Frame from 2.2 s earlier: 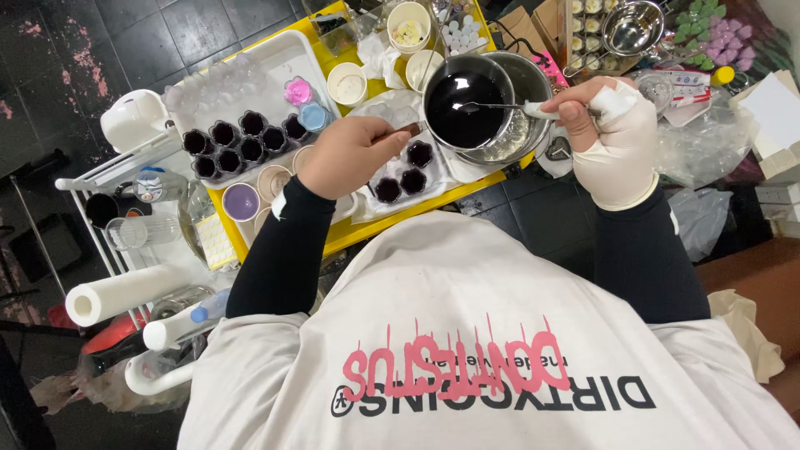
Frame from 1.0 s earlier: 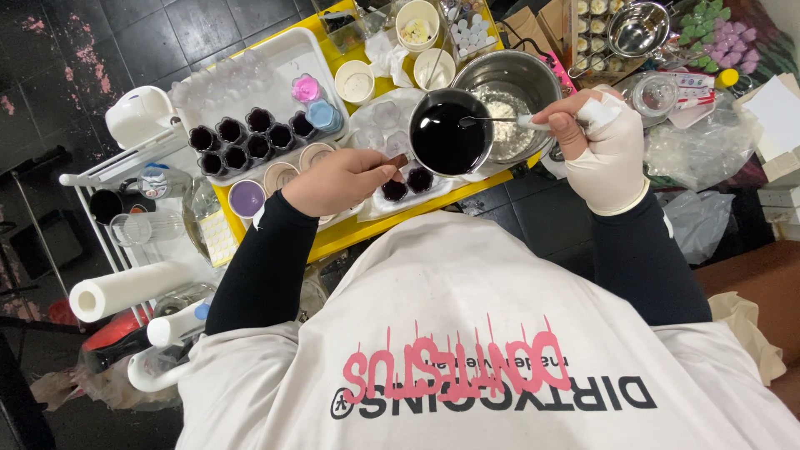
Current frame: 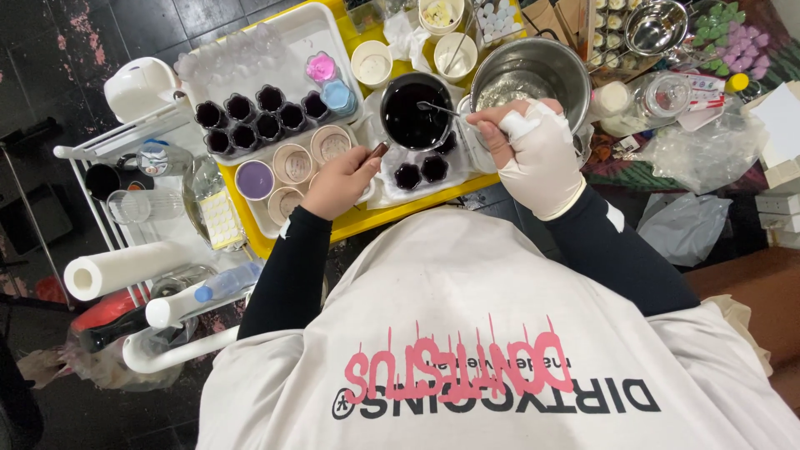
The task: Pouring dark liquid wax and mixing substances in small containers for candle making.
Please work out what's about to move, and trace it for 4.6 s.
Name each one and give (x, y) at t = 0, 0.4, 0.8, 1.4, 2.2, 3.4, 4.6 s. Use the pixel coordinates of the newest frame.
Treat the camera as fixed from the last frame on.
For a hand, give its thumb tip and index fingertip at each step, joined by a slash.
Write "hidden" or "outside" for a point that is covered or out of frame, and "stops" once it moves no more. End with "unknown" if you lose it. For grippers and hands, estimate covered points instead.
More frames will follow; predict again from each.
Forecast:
small steel saucepan with wooden handle: (416, 112) (419, 110) (417, 109) (418, 109) (418, 108) (420, 109) (388, 96)
metal spoon with white handle: (461, 115) (458, 118) (458, 119) (457, 119) (456, 118) (458, 118) (428, 113)
left hand: (379, 163)/(377, 167) (381, 160)/(379, 163) (381, 159)/(376, 162) (380, 158)/(376, 160) (381, 159)/(375, 157) (382, 160)/(377, 158) (354, 149)/(353, 151)
right hand: (480, 122)/(472, 122) (472, 133)/(464, 126) (470, 135)/(463, 126) (470, 135)/(462, 124) (471, 133)/(460, 122) (470, 132)/(461, 120) (446, 128)/(436, 114)

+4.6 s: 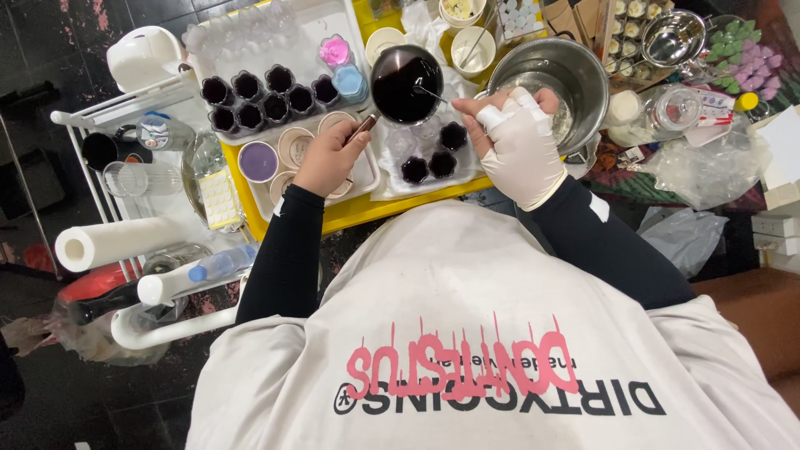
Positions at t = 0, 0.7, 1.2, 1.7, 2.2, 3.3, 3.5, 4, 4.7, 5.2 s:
left hand: (367, 136)/(365, 139) (368, 135)/(363, 131) (369, 136)/(364, 131) (369, 136)/(364, 129) (368, 136)/(365, 127) (368, 133)/(364, 129) (363, 130)/(362, 125) (353, 134)/(358, 126) (350, 141)/(353, 130) (349, 140)/(350, 131)

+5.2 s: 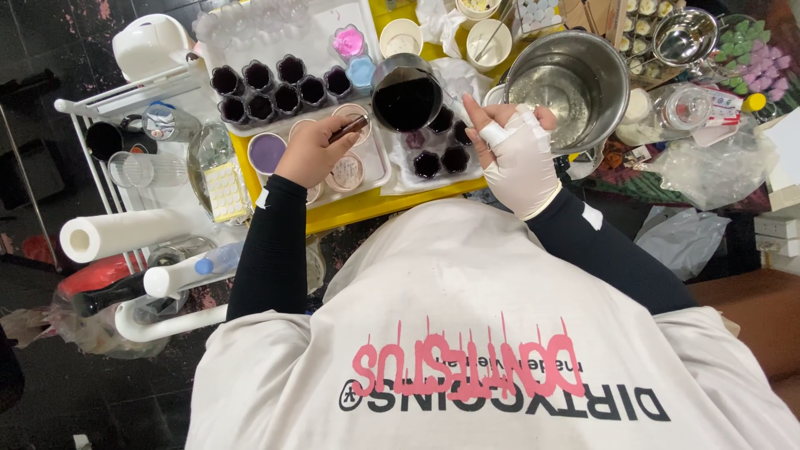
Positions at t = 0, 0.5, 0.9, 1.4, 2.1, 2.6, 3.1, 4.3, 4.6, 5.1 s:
small steel saucepan with wooden handle: (406, 93) (405, 92) (405, 92) (405, 92) (405, 91) (406, 90) (407, 63) stops
metal spoon with white handle: (460, 101) (459, 100) (458, 99) (459, 99) (459, 98) (459, 97) (458, 67) (454, 72) stops
left hand: (355, 137)/(356, 128) (356, 137)/(354, 128) (355, 138)/(355, 127) (354, 139)/(356, 123) (353, 137)/(355, 120) (355, 138)/(356, 122) (357, 111)/(357, 105) (357, 101)/(356, 92) stops
right hand: (471, 134)/(464, 97) (471, 135)/(464, 96) (471, 134)/(463, 97) (470, 133)/(464, 95) (469, 134)/(462, 96) (470, 134)/(464, 96) (470, 105)/(465, 65) (463, 107)/(456, 65) (464, 109)/(457, 68) (463, 111)/(456, 73)

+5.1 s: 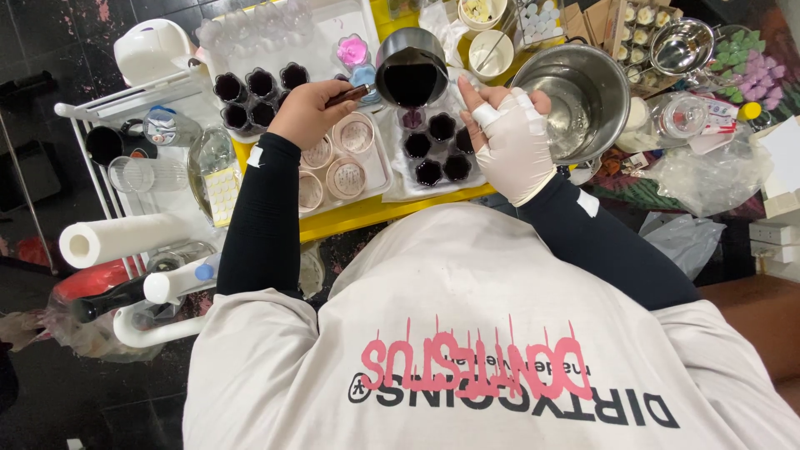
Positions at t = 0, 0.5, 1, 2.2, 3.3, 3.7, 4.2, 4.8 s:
small steel saucepan with wooden handle: (411, 67) (411, 67) (412, 67) (413, 66) (423, 53) stops
left hand: (355, 106)/(353, 93) (355, 106)/(353, 90) (355, 107)/(353, 91) (353, 108)/(353, 89) (370, 101)/(367, 89) (376, 100)/(373, 87) stops
right hand: (464, 115)/(458, 78) (462, 118)/(457, 79) (464, 118)/(457, 80) (465, 120)/(458, 82) (476, 109)/(475, 69) (479, 109)/(478, 71) (479, 110)/(476, 72) (478, 115)/(475, 76)

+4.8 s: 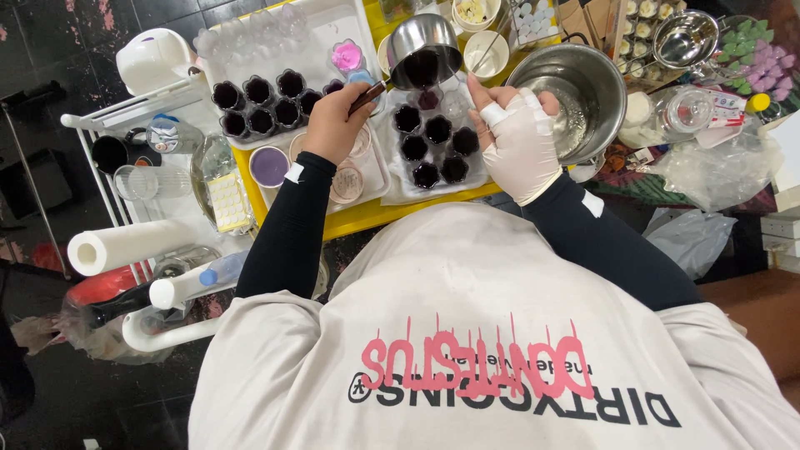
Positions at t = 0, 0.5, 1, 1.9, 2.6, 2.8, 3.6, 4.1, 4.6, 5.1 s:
small steel saucepan with wooden handle: (424, 53) (426, 56) (432, 63) (433, 68) (433, 70) (434, 68) (435, 59) (484, 33) (585, 100) (548, 106)
metal spoon with white handle: (462, 79) (461, 91) (459, 92) (453, 102) (450, 109) (449, 109) (454, 116) (597, 128) (641, 131) (609, 132)
left hand: (373, 106)/(368, 88) (376, 109)/(371, 90) (378, 113)/(374, 95) (378, 116)/(377, 97) (380, 118)/(378, 100) (380, 117)/(377, 99) (383, 119)/(377, 98) (415, 110)/(418, 103) (498, 145)/(503, 151) (474, 144)/(482, 159)
right hand: (473, 113)/(467, 75) (472, 126)/(467, 87) (475, 128)/(464, 94) (472, 133)/(458, 109) (467, 137)/(455, 117) (467, 138)/(453, 118) (471, 143)/(458, 123) (645, 147)/(632, 137) (702, 151)/(677, 149) (642, 142)/(630, 135)

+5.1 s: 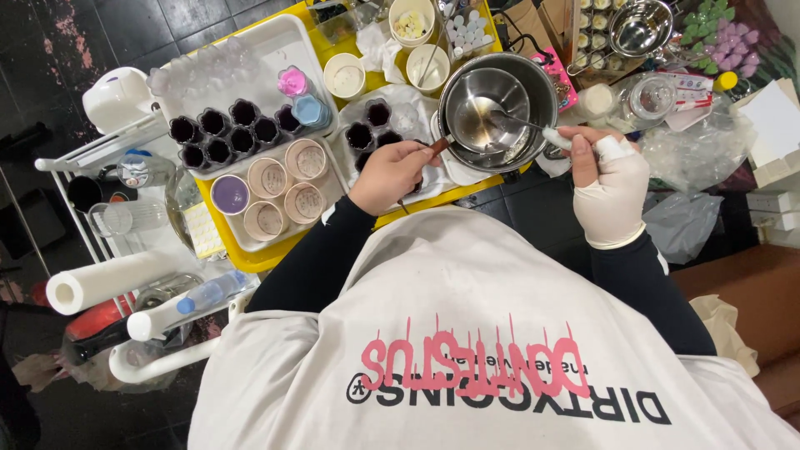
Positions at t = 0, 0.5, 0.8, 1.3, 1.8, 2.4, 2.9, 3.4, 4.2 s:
small steel saucepan with wooden handle: (486, 110) (457, 123) (440, 128) stops
metal spoon with white handle: (545, 130) (499, 136) (492, 133) (496, 126) (500, 117) (516, 107) (526, 113) (495, 114) (476, 112)
paper cup of purple wax: (229, 194) (229, 194) (229, 194) (181, 216) (196, 215) (159, 215) (243, 228) (296, 215) (385, 183)
left hand: (429, 151)/(438, 165) (390, 149)/(393, 148) (302, 164)/(296, 156) (228, 213)/(168, 199) (249, 205)/(203, 190) (241, 202)/(195, 170) (340, 220)/(319, 166) (385, 203)/(355, 144) (449, 193)/(404, 134)
right hand: (575, 137)/(565, 130) (526, 136)/(517, 133) (516, 117)/(511, 124) (526, 102)/(524, 103) (536, 91)/(532, 94) (559, 75)/(556, 68) (560, 94)/(569, 82) (534, 95)/(532, 82) (495, 92)/(495, 71)

